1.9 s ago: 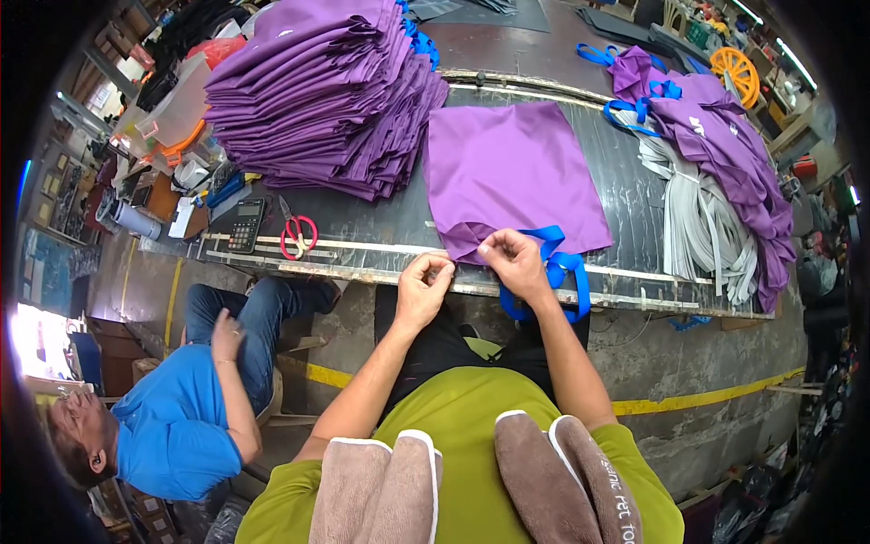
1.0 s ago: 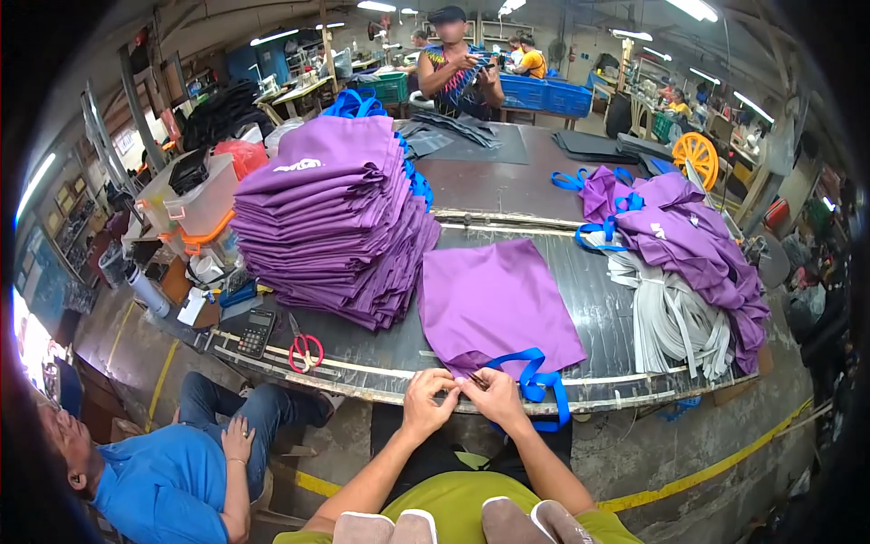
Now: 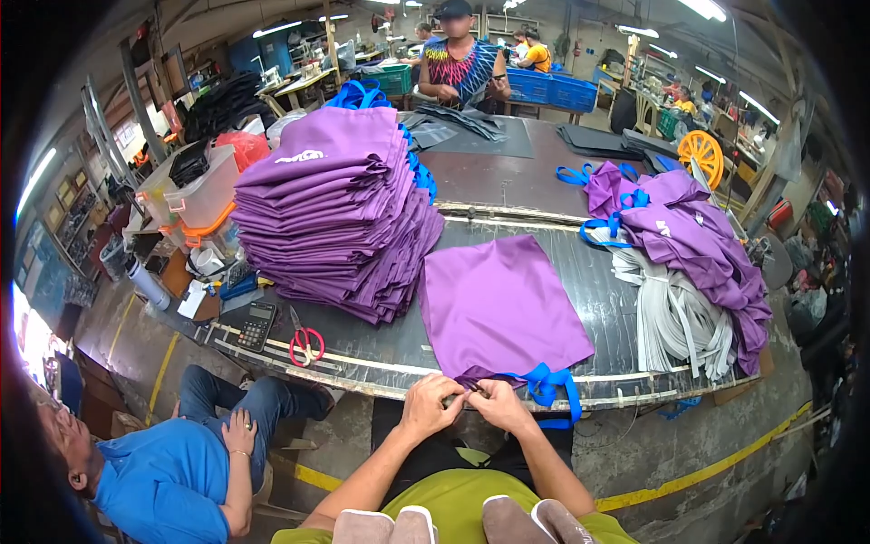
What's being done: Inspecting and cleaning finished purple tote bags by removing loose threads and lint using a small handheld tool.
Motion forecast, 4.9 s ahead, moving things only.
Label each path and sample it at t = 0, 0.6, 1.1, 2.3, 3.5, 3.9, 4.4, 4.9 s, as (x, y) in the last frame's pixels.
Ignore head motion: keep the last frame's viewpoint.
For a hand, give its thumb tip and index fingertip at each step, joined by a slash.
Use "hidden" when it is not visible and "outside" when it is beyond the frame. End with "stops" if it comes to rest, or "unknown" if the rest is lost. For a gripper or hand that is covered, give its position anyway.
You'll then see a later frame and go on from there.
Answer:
purple tote bag with blue handles: (503, 310) (504, 304) (505, 290) (502, 296) (501, 290) (480, 339) (457, 349) (458, 351)
small black thread snips: hidden hidden hidden (480, 376) (483, 360) (492, 324) (546, 379) (528, 384)
left hand: (462, 395)/(460, 391) (469, 388)/(468, 382) (468, 368)/(465, 364) (461, 357)/(461, 355) (458, 368)/(455, 366) (473, 314)/(469, 312) (506, 364)/(503, 361) (511, 373)/(506, 371)
right hand: (468, 392)/(470, 398) (481, 354)/(485, 344) (482, 345)/(495, 325) (472, 374)/(481, 373) (478, 365)/(479, 353) (479, 321)/(480, 326) (532, 373)/(545, 362) (520, 379)/(527, 372)

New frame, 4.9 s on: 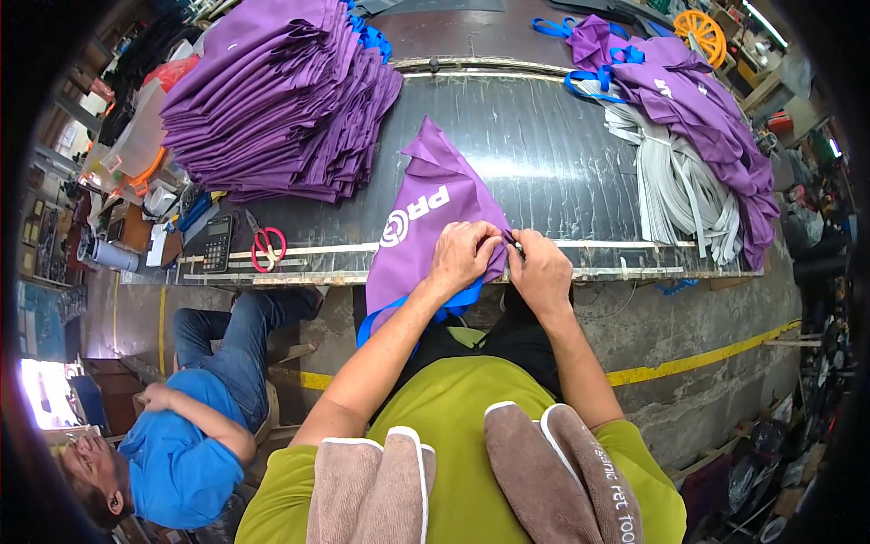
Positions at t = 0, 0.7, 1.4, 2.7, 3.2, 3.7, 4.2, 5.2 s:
purple tote bag with blue handles: (432, 218) (431, 220) (515, 171) (462, 156) (468, 162) (466, 173) (476, 184) (454, 207)
small black thread snips: (518, 250) hidden hidden (572, 215) (587, 217) (570, 236) (568, 275) (549, 291)
left hand: (497, 238)/(492, 236) (503, 241)/(496, 238) (499, 82)/(496, 69) (385, 235)/(381, 227) (390, 237)/(382, 212) (387, 254)/(378, 222) (390, 287)/(394, 253) (353, 197)/(354, 198)
right hand: (508, 245)/(515, 236) (516, 245)/(521, 247) (557, 227)/(575, 224) (567, 209)/(567, 205) (595, 206)/(588, 202) (560, 228)/(572, 243) (556, 282)/(561, 254) (527, 293)/(527, 278)

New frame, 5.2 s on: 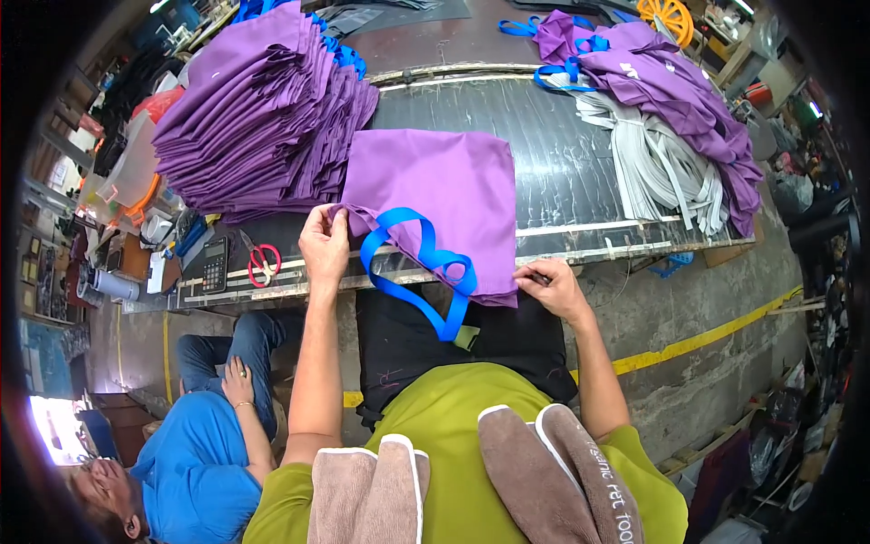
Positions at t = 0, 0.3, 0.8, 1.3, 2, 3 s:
purple tote bag with blue handles: (438, 207) (436, 195) (432, 187) (431, 189) (454, 185) (450, 188)
small black thread snips: (538, 279) (525, 256) (502, 244) (504, 247) (556, 246) (562, 219)
left hand: (341, 206)/(342, 208) (341, 183)/(339, 184) (416, 224)/(419, 207) (452, 254)/(454, 247) (470, 217)/(468, 208) (482, 256)/(470, 244)
right hand: (517, 282)/(515, 268) (517, 264)/(505, 255) (482, 243)/(490, 242) (487, 245)/(494, 244) (539, 241)/(549, 222) (545, 212)/(551, 213)

